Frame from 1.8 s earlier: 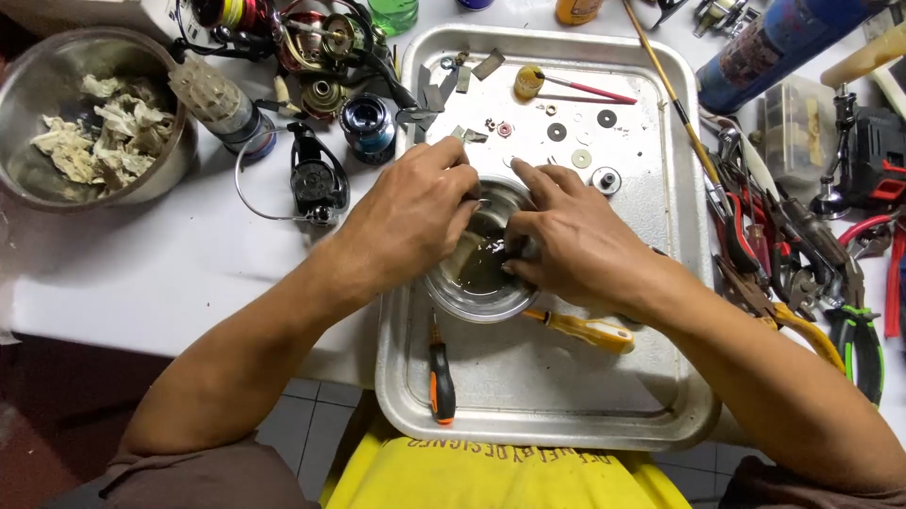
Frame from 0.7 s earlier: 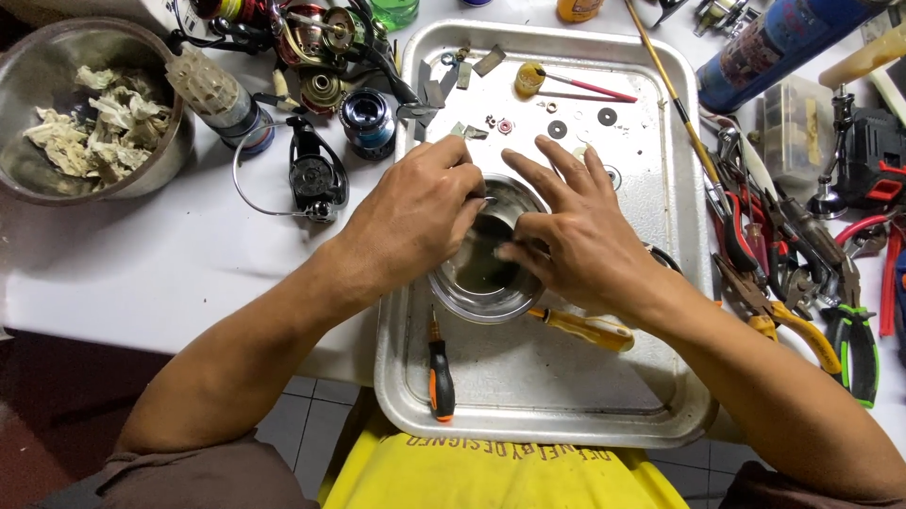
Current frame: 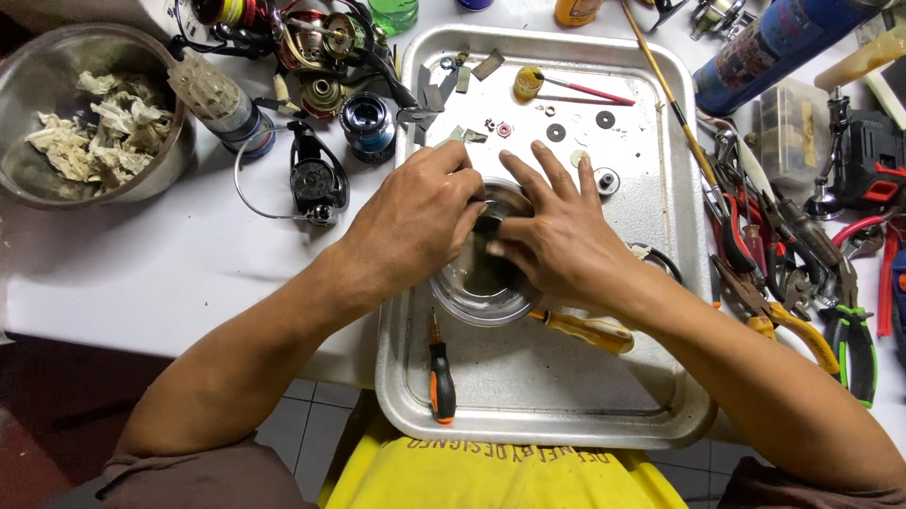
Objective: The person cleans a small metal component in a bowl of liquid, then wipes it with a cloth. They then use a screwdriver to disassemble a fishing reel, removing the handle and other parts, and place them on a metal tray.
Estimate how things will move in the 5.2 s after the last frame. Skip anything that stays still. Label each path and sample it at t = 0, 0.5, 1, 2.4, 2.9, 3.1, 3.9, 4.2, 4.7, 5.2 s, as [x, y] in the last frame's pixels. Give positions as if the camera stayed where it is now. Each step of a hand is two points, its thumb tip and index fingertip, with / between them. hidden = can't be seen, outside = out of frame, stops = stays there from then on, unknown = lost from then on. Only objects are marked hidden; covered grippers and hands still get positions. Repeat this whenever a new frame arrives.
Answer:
small metal washer disc: hidden hidden hidden hidden hidden hidden [526, 255] [532, 255] [537, 239] [548, 245]
crumpled white wiping cloth: [637, 252] [637, 252] [637, 252] [637, 252] [637, 252] [637, 252] [579, 278] [573, 285] [573, 285] [594, 271]
left hand: [480, 201]/[476, 196] [478, 201]/[475, 196] [478, 200]/[475, 195] [478, 213]/[466, 202] [480, 221]/[469, 206] [482, 245]/[470, 244] [519, 254]/[511, 248] [526, 252]/[525, 237] [536, 235]/[533, 226] [543, 239]/[536, 234]
right hand: [491, 256]/[505, 248] [502, 256]/[505, 252] [492, 274]/[506, 253] [513, 253]/[514, 251] [615, 292]/[642, 246] [618, 289]/[637, 257] [571, 289]/[585, 251] [540, 251]/[539, 249] [571, 271]/[561, 237] [580, 276]/[583, 245]

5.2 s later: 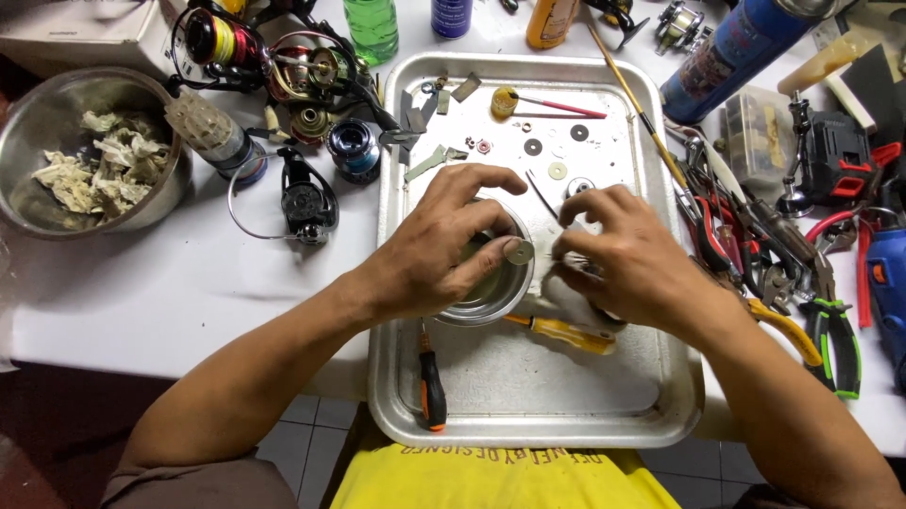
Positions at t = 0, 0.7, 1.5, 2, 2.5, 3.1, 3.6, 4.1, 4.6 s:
small metal washer disc: [518, 252] [522, 233] hidden hidden hidden hidden hidden hidden hidden
crumpled white wiping cloth: [571, 276] [541, 239] [547, 246] [549, 258] [545, 263] [539, 260] [544, 260] [546, 257] [545, 252]
left hand: [513, 246]/[507, 242] [513, 231]/[516, 227] [524, 278]/[536, 220] [529, 287]/[548, 229] [526, 283]/[547, 245] [523, 272]/[534, 235] [517, 261]/[523, 256] [534, 290]/[530, 266] [522, 263]/[528, 263]
right hand: [559, 282]/[559, 252] [575, 257]/[551, 232] [546, 250]/[541, 250] [548, 255]/[541, 266] [542, 259]/[533, 282] [544, 252]/[534, 272] [535, 264]/[536, 265] [540, 264]/[542, 255] [548, 248]/[537, 262]

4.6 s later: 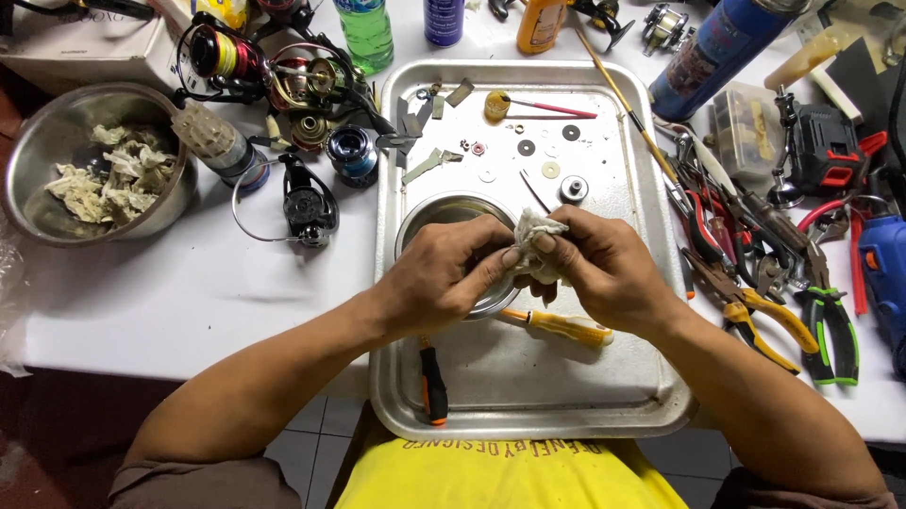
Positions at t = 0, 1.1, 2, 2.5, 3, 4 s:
small metal washer disc: hidden [528, 255] [523, 256] [523, 269] [555, 181] hidden
crumpled white wiping cloth: [535, 243] [543, 260] [532, 268] [522, 280] [463, 203] [508, 209]
left hand: [514, 254]/[520, 256] [512, 255]/[514, 251] [518, 262]/[519, 247] [525, 288]/[524, 263] [467, 204]/[451, 162] [493, 225]/[498, 200]
right hand: [540, 240]/[529, 255] [559, 247]/[547, 234] [542, 258]/[546, 214] [546, 272]/[543, 261] [560, 182]/[559, 178] [509, 214]/[515, 213]

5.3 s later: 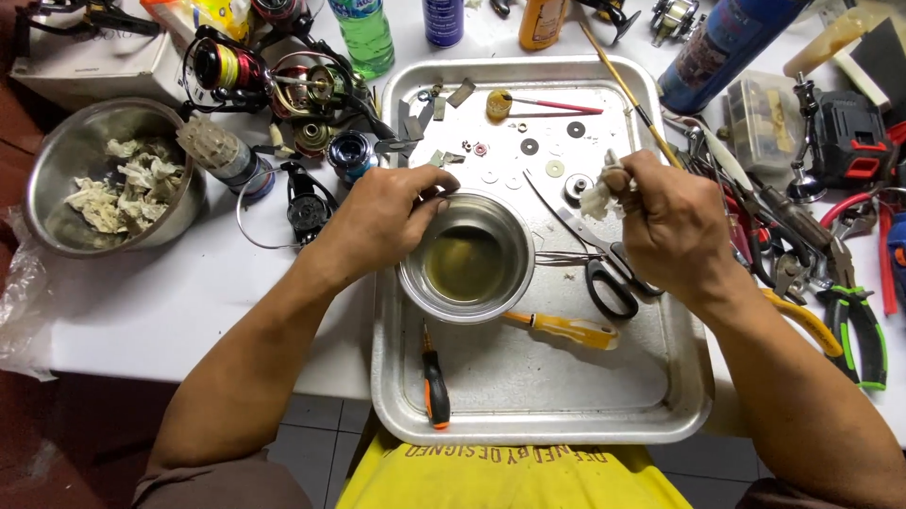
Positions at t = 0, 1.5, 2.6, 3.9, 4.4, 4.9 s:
small steel bowl of liquid: [466, 257] [175, 305] [199, 301] stops
crumpled white wiping cloth: [600, 194] [607, 201] [579, 216] [522, 252] hidden hidden
left hand: [444, 200]/[457, 183] [130, 282]/[125, 259] [344, 290]/[332, 272] [506, 249]/[504, 255] [523, 285]/[514, 261] [491, 332]/[489, 307]
right hand: [619, 177]/[615, 195] [598, 209]/[603, 189] [581, 229]/[584, 202] [517, 259]/[511, 227] [529, 246]/[527, 223] [295, 250]/[287, 232]

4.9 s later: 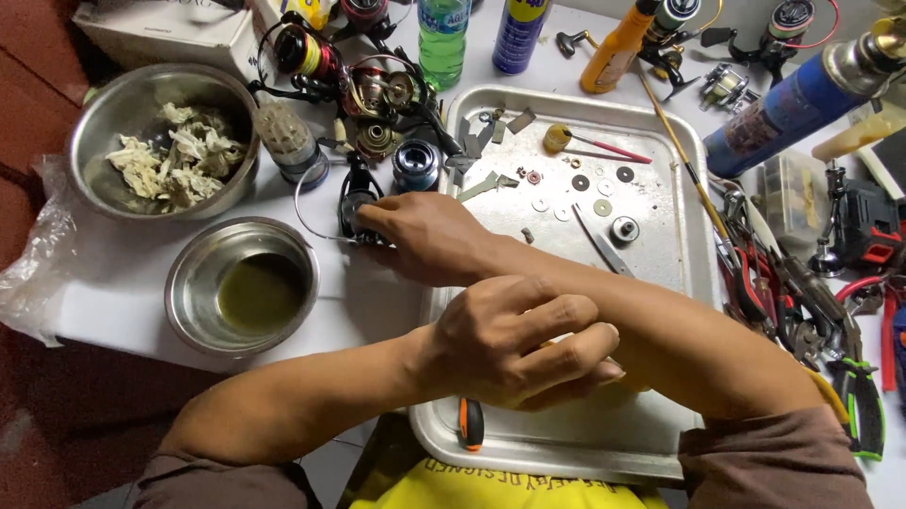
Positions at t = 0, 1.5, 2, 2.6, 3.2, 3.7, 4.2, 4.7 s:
black reel rotor with wire bail: [361, 206] [560, 332] [556, 340] [553, 344] [558, 348] [556, 349] [557, 332] [556, 331]
left hand: [615, 366]/[610, 340] [590, 244]/[603, 315] [591, 252]/[600, 328] [586, 251]/[596, 323] [599, 265]/[600, 343] [600, 267]/[579, 335] [590, 250]/[601, 328] [591, 246]/[599, 328]
right hand: [362, 248]/[358, 229] [646, 440]/[621, 379] [632, 442]/[606, 369] [664, 423]/[626, 348] [668, 457]/[613, 374] [635, 441]/[592, 359] [680, 400]/[612, 318] [645, 412]/[599, 328]

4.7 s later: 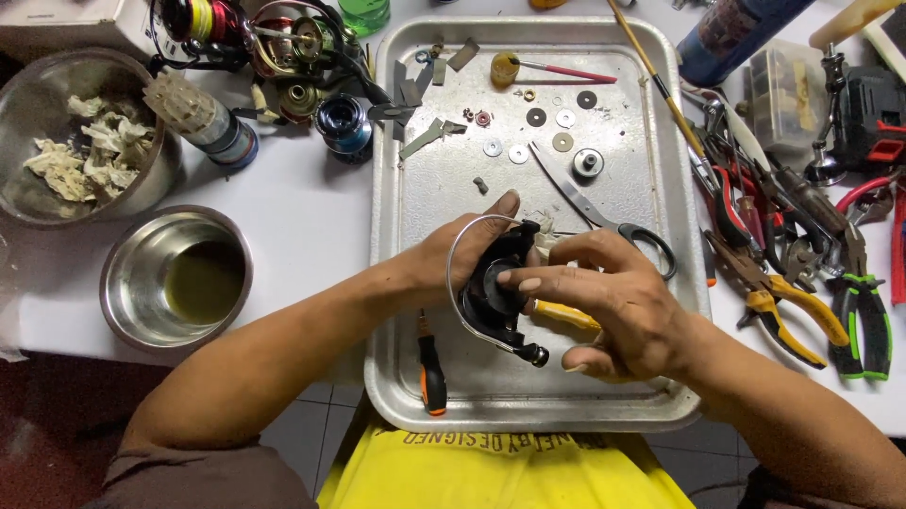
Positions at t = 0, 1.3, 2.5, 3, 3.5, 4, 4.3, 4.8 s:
crumpled white wiping cloth: [548, 243] [541, 261] [555, 220] [535, 221] [558, 231] [544, 254] stops
black reel rotor with wire bail: [498, 288] [483, 259] [503, 276] [504, 285] [490, 244] [495, 238] [502, 220] [529, 234]
left hand: [513, 191]/[538, 281] [470, 156]/[526, 246] [490, 168]/[547, 258] [509, 179]/[545, 279] [447, 136]/[511, 233] [459, 151]/[525, 194] [450, 163]/[511, 167] [476, 271]/[538, 206]
right hand: [574, 368]/[527, 282] [531, 259]/[522, 234] [564, 225]/[558, 229] [556, 236]/[541, 240] [562, 229]/[549, 224] [542, 270]/[538, 228] [559, 256]/[555, 218] [581, 240]/[575, 194]

